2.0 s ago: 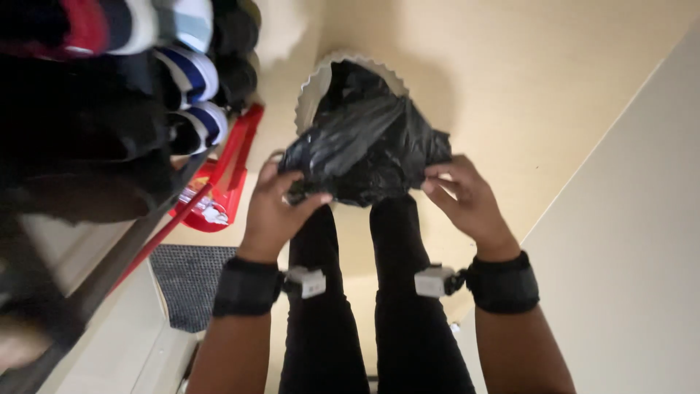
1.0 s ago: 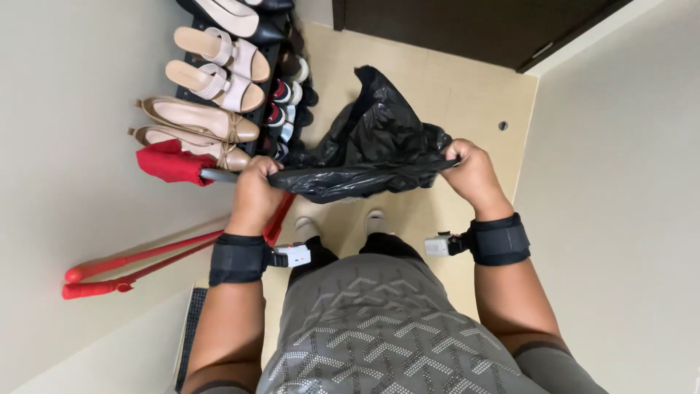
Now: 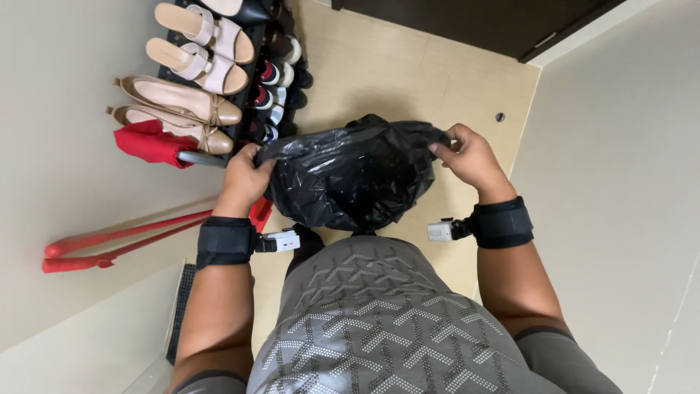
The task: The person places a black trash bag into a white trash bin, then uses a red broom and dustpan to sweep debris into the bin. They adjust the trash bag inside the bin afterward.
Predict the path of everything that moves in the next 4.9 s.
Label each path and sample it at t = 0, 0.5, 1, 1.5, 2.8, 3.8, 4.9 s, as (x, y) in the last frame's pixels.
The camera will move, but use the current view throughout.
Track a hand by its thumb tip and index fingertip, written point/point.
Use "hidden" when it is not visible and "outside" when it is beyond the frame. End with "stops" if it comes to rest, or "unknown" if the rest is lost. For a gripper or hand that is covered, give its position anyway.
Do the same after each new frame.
black trash bag: (352, 173) (366, 136) (364, 141) (367, 153) (376, 147) (354, 161) (354, 183)
left hand: (274, 159)/(266, 154) (271, 165)/(265, 158) (283, 166)/(276, 162) (288, 173)/(281, 162) (314, 163)/(317, 156) (350, 153)/(358, 143) (343, 143)/(358, 160)
right hand: (434, 146)/(444, 147) (439, 160)/(449, 156) (437, 160)/(445, 151) (435, 162)/(446, 136) (434, 144)/(455, 109) (384, 178)/(378, 168) (372, 191)/(371, 181)

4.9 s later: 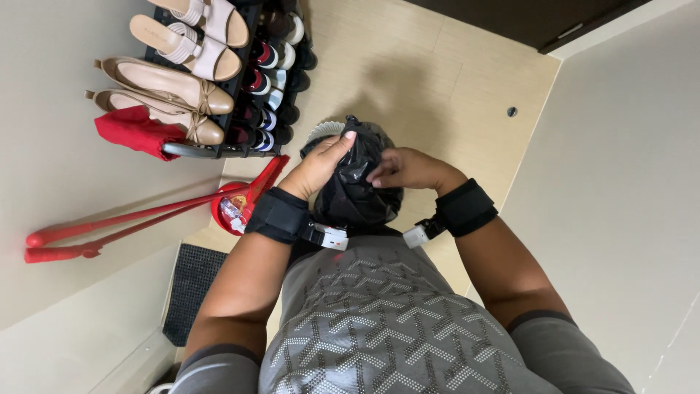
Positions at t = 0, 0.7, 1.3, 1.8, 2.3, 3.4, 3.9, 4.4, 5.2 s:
black trash bag: (359, 175) (363, 126) (357, 120) (352, 159) (367, 132) (359, 144) (360, 126) (356, 137) (340, 153)
left hand: (350, 134)/(364, 152) (370, 167)/(357, 121) (324, 136)/(336, 137) (321, 130)/(330, 132) (299, 154)/(293, 148) (331, 159)/(309, 147) (345, 165)/(317, 140) (311, 169)/(307, 159) (309, 176)/(304, 169)
right hand: (377, 184)/(375, 173) (358, 149)/(354, 124) (378, 139)/(378, 111) (373, 147)/(375, 137) (439, 119)/(435, 107) (413, 134)/(403, 129) (418, 137)/(406, 127) (413, 161)/(414, 153) (374, 166)/(381, 162)

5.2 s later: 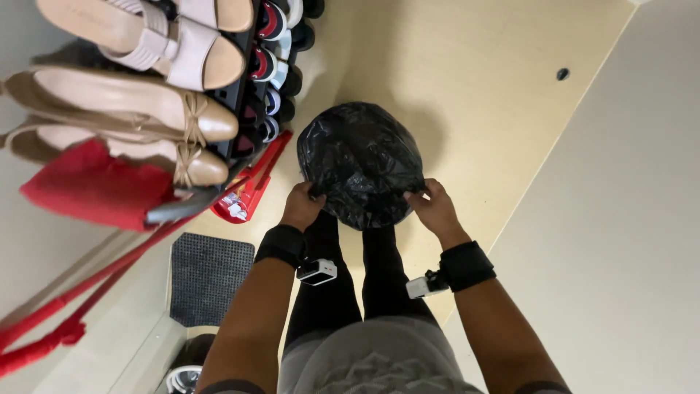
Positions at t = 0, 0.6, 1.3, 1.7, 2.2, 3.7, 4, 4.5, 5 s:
black trash bag: (360, 162) (370, 141) (368, 147) (373, 142) (365, 144) (340, 147) stops
red broom: (164, 232) (164, 232) (164, 232) (164, 232) (164, 232) (164, 232) (164, 232) (164, 232) (203, 210)
left hand: (324, 197)/(316, 185) (347, 195)/(332, 165) (347, 189)/(335, 176) (350, 194)/(344, 183) (349, 195)/(342, 187) (330, 210)/(327, 200) (295, 230)/(291, 219) (166, 280)/(138, 285) (156, 241)/(162, 236)
right hand: (406, 195)/(414, 187) (385, 203)/(393, 184) (414, 164)/(417, 159) (415, 175)/(436, 155) (357, 195)/(355, 157) (364, 199)/(365, 186) (348, 222)/(343, 205) (327, 266)/(320, 245) (328, 295)/(323, 274)

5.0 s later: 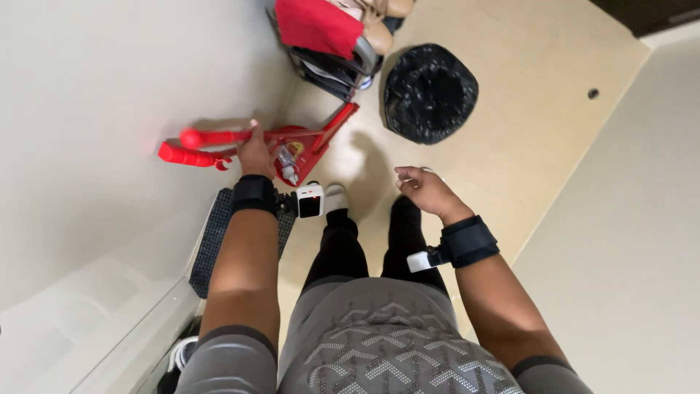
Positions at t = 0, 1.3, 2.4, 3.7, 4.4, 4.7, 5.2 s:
red broom: (273, 135) (408, 181) (523, 155) (523, 97) (501, 98) (507, 79) (501, 88)
left hand: (254, 122)/(253, 126) (374, 157)/(377, 166) (421, 144)/(411, 145) (477, 102)/(475, 88) (460, 89)/(453, 82) (453, 88)/(447, 82) (449, 97)/(443, 90)
right hand: (399, 184)/(395, 171) (465, 200)/(469, 171) (611, 164)/(598, 163) (568, 84)/(571, 75) (500, 92)/(508, 77) (527, 59)/(533, 51) (517, 64)/(524, 63)

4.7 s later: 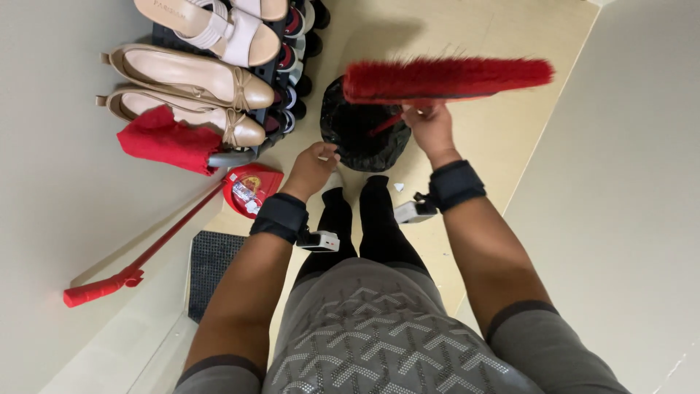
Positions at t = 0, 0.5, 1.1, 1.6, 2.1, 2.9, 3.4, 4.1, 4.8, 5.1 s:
red broom: (410, 112) (406, 121) (397, 122) (412, 113) (403, 114) (400, 118) (409, 111) (409, 112) (405, 105) (401, 102)
left hand: (338, 158)/(333, 150) (339, 164)/(335, 155) (335, 165)/(332, 156) (332, 166)/(329, 159) (333, 169)/(331, 162) (331, 172)/(331, 164) (335, 172)/(333, 165) stops
right hand: (406, 111)/(410, 101) (399, 116)/(405, 114) (404, 115)/(399, 117) (402, 100)/(405, 100) (409, 97)/(405, 107) (396, 111)/(400, 111) (409, 105)/(413, 108) (401, 105)/(410, 102) (385, 109)/(391, 102) (387, 95)/(395, 90)

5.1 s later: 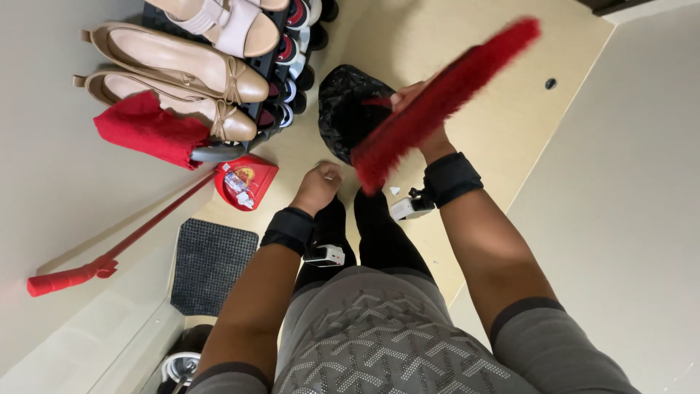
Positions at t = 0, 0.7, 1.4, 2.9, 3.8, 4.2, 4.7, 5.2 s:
red broom: (410, 106) (407, 101) (409, 109) (407, 124) (488, 220) (448, 259) (268, 286) (245, 259)
left hand: (341, 176)/(339, 169) (335, 174)/(332, 167) (337, 173)/(335, 165) (332, 172)/(328, 163) (314, 256)/(293, 223) (297, 312)/(286, 300) (211, 301)/(213, 295) (215, 266)/(209, 262)
right hand: (396, 98)/(405, 93) (407, 86)/(405, 91) (395, 109)/(402, 101) (420, 98)/(422, 94) (615, 188)/(587, 190) (562, 211)/(535, 214) (419, 231)/(420, 234) (398, 256)/(398, 253)

